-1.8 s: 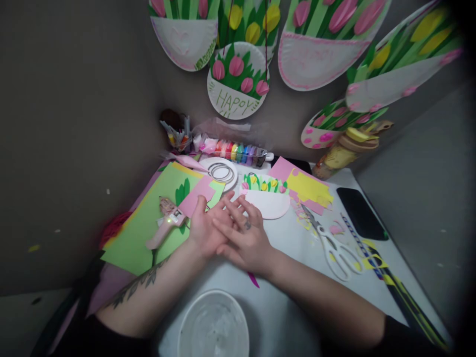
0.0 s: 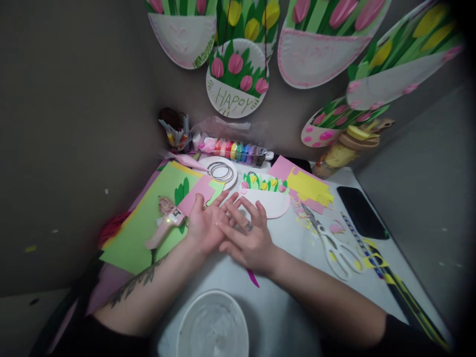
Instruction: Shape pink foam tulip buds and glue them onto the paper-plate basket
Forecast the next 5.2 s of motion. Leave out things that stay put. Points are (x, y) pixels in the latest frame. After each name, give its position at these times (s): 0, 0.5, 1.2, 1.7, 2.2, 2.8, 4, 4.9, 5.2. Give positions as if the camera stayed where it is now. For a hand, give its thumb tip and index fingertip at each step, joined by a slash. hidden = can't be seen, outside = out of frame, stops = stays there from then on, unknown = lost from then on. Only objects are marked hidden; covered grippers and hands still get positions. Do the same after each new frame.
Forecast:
small pink foam clay bud: (216, 223) (218, 220) (232, 219) (241, 218) (241, 219) (242, 219) (239, 216) (240, 220) hidden
left hand: (201, 194)/(228, 191) (205, 195)/(230, 193) (214, 189)/(223, 189) (232, 221)/(238, 224) (233, 221)/(235, 226) (233, 221)/(238, 224) (241, 216)/(239, 220) (242, 219)/(239, 224) (232, 218)/(229, 221)
right hand: (217, 244)/(216, 223) (222, 233)/(217, 217) (246, 207)/(243, 206) (243, 218)/(244, 220) (245, 218)/(245, 220) (246, 218)/(248, 223) (247, 219)/(240, 213) (251, 214)/(248, 218) (250, 210)/(246, 213)

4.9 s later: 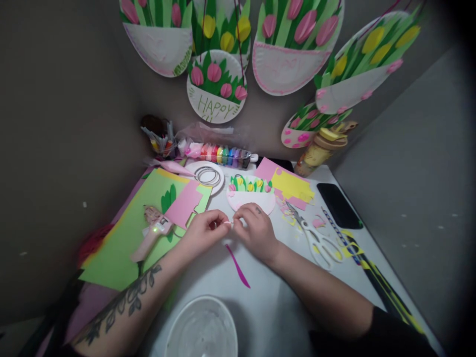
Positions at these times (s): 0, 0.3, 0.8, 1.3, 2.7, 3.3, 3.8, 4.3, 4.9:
small pink foam clay bud: (228, 224) hidden hidden hidden (211, 227) (201, 225) hidden hidden (231, 217)
left hand: (230, 223)/(227, 228) (220, 223)/(218, 226) (201, 201)/(229, 203) (193, 200)/(221, 198) (190, 201)/(219, 196) (180, 197)/(212, 188) (183, 201)/(216, 191) (194, 201)/(222, 196) (232, 218)/(232, 218)
right hand: (238, 217)/(235, 221) (237, 213)/(234, 217) (223, 233)/(213, 227) (217, 241)/(209, 227) (219, 234)/(209, 218) (248, 211)/(237, 206) (213, 245)/(205, 229) (217, 230)/(214, 231) (235, 214)/(232, 215)

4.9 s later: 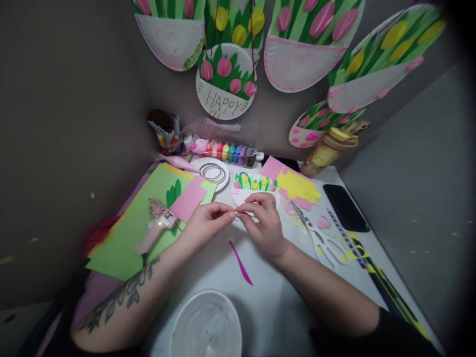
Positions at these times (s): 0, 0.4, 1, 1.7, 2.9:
left hand: (238, 214)/(237, 214) (236, 215)/(234, 218) (223, 222)/(221, 226) (214, 196)/(219, 197) (197, 195)/(225, 194)
right hand: (240, 211)/(238, 211) (238, 212)/(235, 212) (247, 206)/(244, 206) (241, 211)/(236, 212) (223, 239)/(213, 230)

